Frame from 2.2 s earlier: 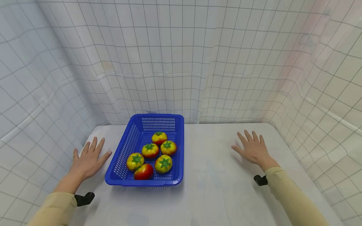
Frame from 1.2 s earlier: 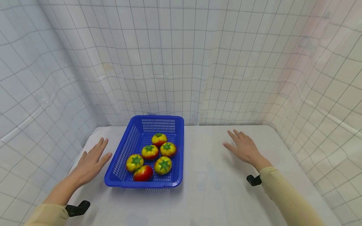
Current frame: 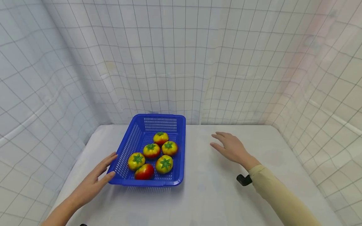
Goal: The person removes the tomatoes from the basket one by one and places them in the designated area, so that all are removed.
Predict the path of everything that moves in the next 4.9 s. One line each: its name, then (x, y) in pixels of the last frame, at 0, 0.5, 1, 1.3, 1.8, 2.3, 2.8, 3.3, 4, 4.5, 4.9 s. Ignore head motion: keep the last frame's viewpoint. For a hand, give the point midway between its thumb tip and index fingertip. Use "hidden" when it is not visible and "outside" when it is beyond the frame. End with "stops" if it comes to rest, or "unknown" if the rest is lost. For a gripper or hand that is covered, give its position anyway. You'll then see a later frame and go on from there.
left hand: (111, 163) (112, 173) (110, 176) stops
right hand: (206, 140) (196, 136) (181, 130) (170, 127) (155, 124) (150, 128) (153, 129) (155, 133) (154, 137) stops

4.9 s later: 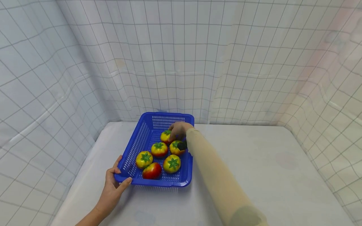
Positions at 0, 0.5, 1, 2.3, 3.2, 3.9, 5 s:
yellow-red tomato: (167, 137) (167, 131) (172, 124) (212, 126) (219, 142) (219, 146) (219, 147)
right hand: (163, 135) (162, 131) (167, 123) (207, 126) (214, 141) (214, 146) (214, 147)

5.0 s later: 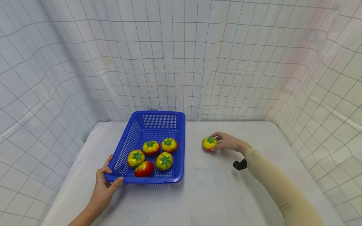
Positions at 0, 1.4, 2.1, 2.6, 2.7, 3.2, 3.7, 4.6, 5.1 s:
right hand: (205, 143) (207, 141) (211, 132) (209, 128) (208, 127) (196, 128) (183, 128) (155, 132) (147, 134)

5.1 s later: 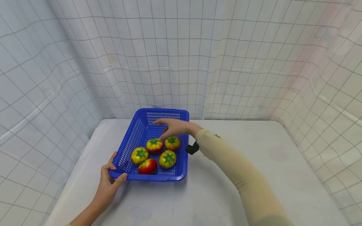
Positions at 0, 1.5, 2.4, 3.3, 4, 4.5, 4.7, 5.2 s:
yellow-red tomato: (154, 146) (154, 146) (154, 145) (154, 137) (168, 128) (183, 127) (189, 128) (209, 128)
right hand: (150, 131) (149, 142) (148, 145) (149, 137) (162, 128) (177, 126) (183, 127) (202, 129)

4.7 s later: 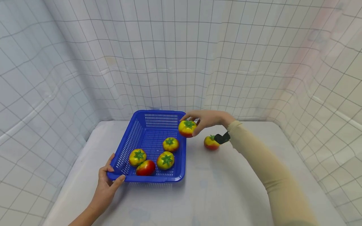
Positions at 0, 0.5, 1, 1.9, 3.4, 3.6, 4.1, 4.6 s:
yellow-red tomato: (187, 129) (206, 129) (222, 133) (232, 142) stops
right hand: (181, 128) (200, 130) (216, 132) (226, 142) (226, 143) (227, 143) (232, 140) (235, 133)

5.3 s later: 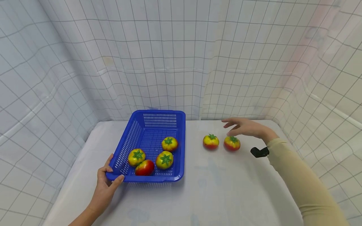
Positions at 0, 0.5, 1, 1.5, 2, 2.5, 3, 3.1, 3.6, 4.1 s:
right hand: (219, 128) (202, 127) (178, 129) (155, 136) (139, 144) (135, 149) (133, 155) stops

